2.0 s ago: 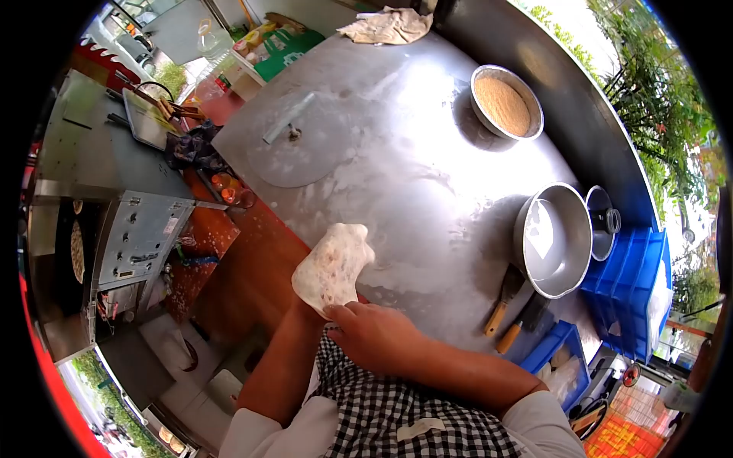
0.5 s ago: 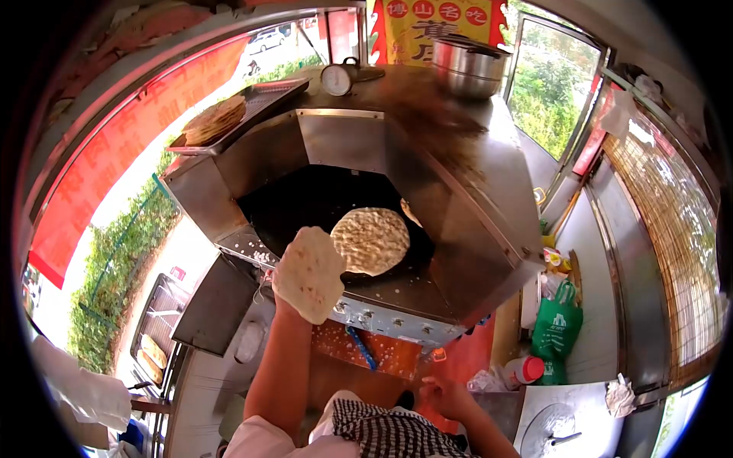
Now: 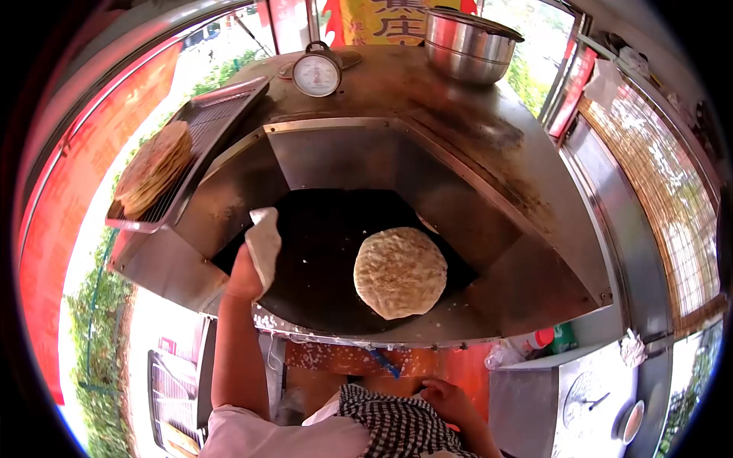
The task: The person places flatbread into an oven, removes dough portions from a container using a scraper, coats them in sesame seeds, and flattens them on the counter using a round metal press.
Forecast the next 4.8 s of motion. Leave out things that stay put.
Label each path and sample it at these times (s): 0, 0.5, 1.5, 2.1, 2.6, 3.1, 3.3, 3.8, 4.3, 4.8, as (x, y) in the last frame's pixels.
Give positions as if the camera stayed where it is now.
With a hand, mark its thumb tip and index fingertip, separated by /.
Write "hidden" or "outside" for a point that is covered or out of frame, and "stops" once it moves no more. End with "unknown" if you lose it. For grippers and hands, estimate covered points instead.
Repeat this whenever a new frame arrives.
raw round flatbread: (263, 247) (299, 264) (316, 270) (322, 269) (327, 274) (334, 274) (338, 274) (346, 275) (352, 275) (358, 273)
left hand: (280, 241)/(284, 234) (330, 274)/(335, 250) (339, 263)/(322, 235) (331, 298)/(321, 262) (331, 330)/(313, 288) (343, 337)/(326, 291) (376, 347)/(369, 302) (346, 337)/(332, 294) (347, 352)/(338, 307) (350, 343)/(337, 297)
right hand: (424, 391)/(429, 382) (412, 387)/(418, 380) (421, 377)/(426, 373) (419, 382)/(424, 375) (412, 377)/(417, 368) (410, 377)/(414, 373) (412, 377)/(416, 375) (417, 381)/(421, 376) (408, 351)/(411, 338) (379, 326)/(389, 295)

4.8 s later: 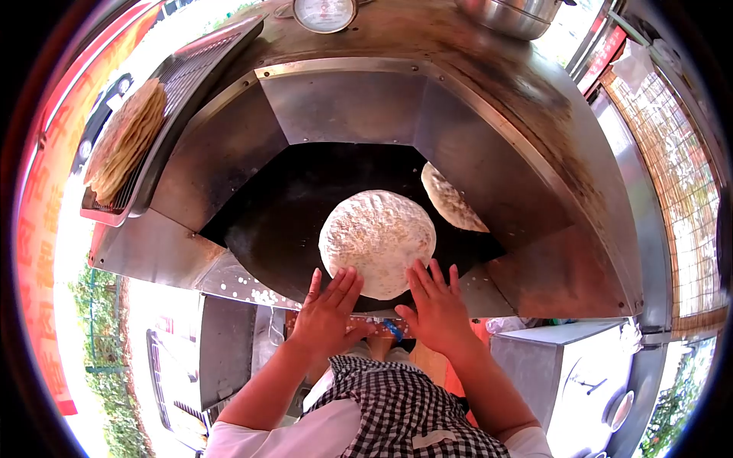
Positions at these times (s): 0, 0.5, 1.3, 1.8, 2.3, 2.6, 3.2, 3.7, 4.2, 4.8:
raw round flatbread: (377, 244) (388, 240) (404, 234) (418, 231) (424, 230) (434, 227) (440, 225) (447, 221) stops
left hand: (367, 326)/(352, 273) (371, 302)/(362, 253) (443, 303)/(451, 256) (443, 298)/(453, 255) (454, 305)/(461, 261) (442, 304)/(444, 263) (429, 307)/(428, 258) (448, 297)/(445, 249) (425, 273)/(412, 231) (396, 343)/(401, 313)
right hand: (401, 306)/(413, 270) (412, 308)/(428, 274) (460, 305)/(472, 281) (474, 311)/(484, 291) (470, 310)/(478, 291) (481, 316)/(488, 297) (481, 314)/(487, 298) (482, 319)/(489, 302) (489, 330)/(494, 314) (501, 348)/(509, 331)

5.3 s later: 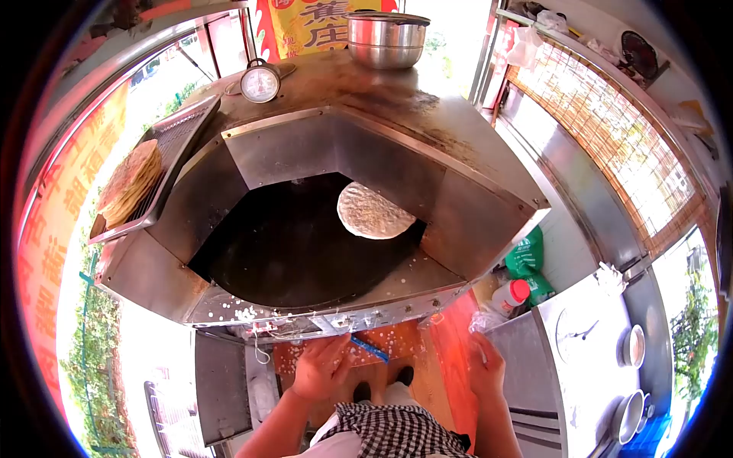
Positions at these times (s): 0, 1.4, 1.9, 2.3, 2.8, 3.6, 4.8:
metal scraper with wooden handle: hidden (601, 445) (601, 445) (601, 445) (601, 445) (621, 447) outside
left hand: (350, 357)/(347, 336) (539, 419)/(546, 406) (573, 440)/(580, 429) outside/(600, 455) (598, 446)/(601, 438) (623, 412)/(625, 406) (620, 423)/(617, 419)
right hand: (473, 348)/(475, 336) (573, 457)/(571, 454) outside outside outside (622, 455)/(620, 456) outside

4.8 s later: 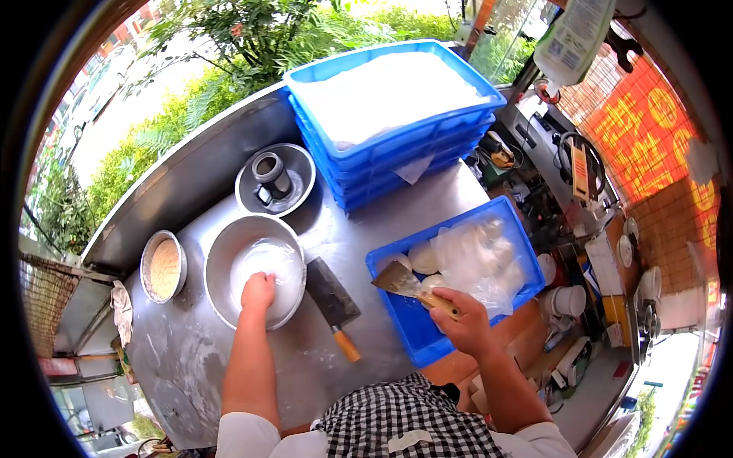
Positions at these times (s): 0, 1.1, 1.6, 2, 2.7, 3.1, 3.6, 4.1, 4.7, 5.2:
metal scraper with wooden handle: (415, 289) (400, 266) (406, 267) (404, 268) (443, 257) (432, 254) (430, 254) (426, 254) (432, 249) (423, 258)
left hand: (271, 275)/(266, 279) (378, 276)/(364, 258) (379, 276)/(365, 253) (379, 275)/(366, 253) (411, 288)/(412, 261) (411, 286)/(408, 259) stops
right hand: (432, 312)/(434, 290) (416, 260)/(408, 258) (412, 280)/(412, 268) (396, 274)/(399, 270) (457, 267)/(457, 253) (445, 261)/(442, 249) (443, 260)/(440, 247) (432, 257)/(435, 247) (444, 242)/(449, 238) (430, 254)/(431, 252)

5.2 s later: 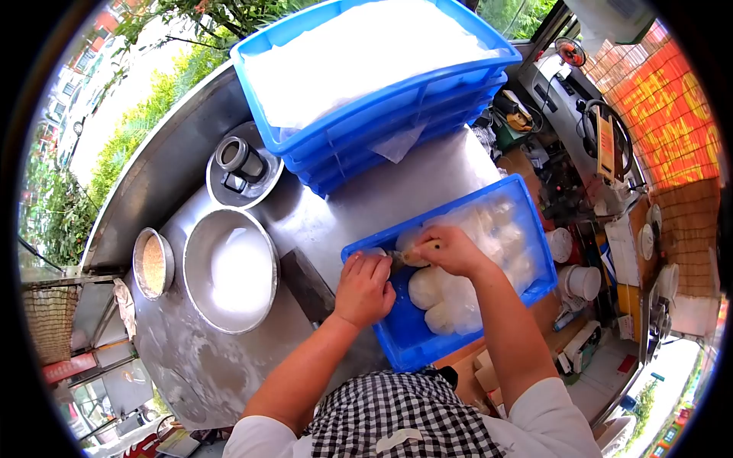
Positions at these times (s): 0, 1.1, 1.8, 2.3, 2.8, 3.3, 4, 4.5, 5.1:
metal scraper with wooden handle: (411, 253) (294, 285) (259, 261) (263, 257) (259, 263) (228, 302) (209, 353) (224, 353) (234, 339)
white dough portion: (370, 261) (225, 301) (216, 280) (223, 284) (209, 309) (203, 368) (199, 377) (206, 378) (197, 385)
left hand: (389, 285)/(390, 259) (225, 286)/(227, 271) (236, 287)/(217, 264) (244, 289)/(227, 274) (221, 303)/(222, 285) (206, 360)/(194, 358) (215, 366)/(196, 353) (239, 379)/(220, 360) (204, 388)/(191, 380)
right hand: (417, 251)/(420, 247) (309, 294)/(310, 286) (254, 259)/(264, 256) (257, 254)/(266, 251) (266, 263)/(271, 259) (228, 305)/(236, 300) (206, 360)/(213, 355) (225, 362)/(228, 355) (212, 386)/(197, 369)

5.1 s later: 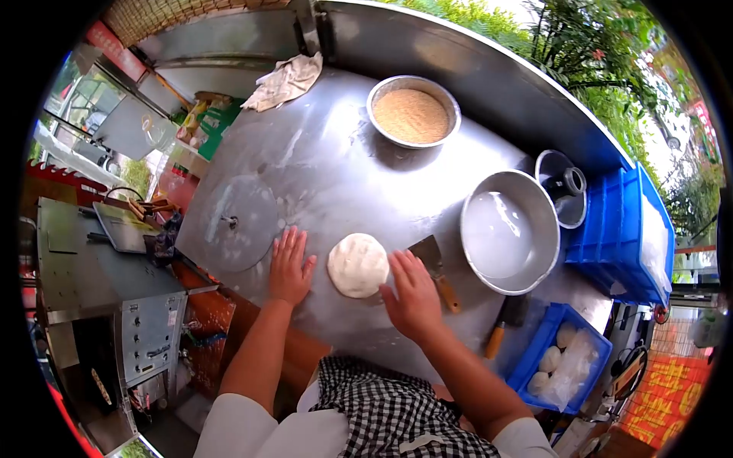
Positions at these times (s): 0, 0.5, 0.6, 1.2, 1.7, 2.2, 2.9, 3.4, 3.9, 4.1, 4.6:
left hand: (313, 258)/(303, 233) (307, 257)/(297, 232) (307, 257)/(298, 232) (308, 256)/(300, 230) (307, 256)/(301, 232) (305, 255)/(299, 230) (304, 254)/(298, 230) (304, 256)/(298, 232) (378, 266)/(371, 230) (380, 274)/(376, 236) (386, 307)/(394, 272)
right hand: (385, 286)/(395, 256) (320, 279)/(326, 242) (319, 278)/(325, 243) (348, 249)/(338, 256) (441, 94)/(426, 98) (416, 120)/(398, 125) (374, 226)/(360, 233) (352, 258)/(337, 264) (421, 262)/(400, 264) (437, 269)/(418, 269) (435, 276)/(418, 277)

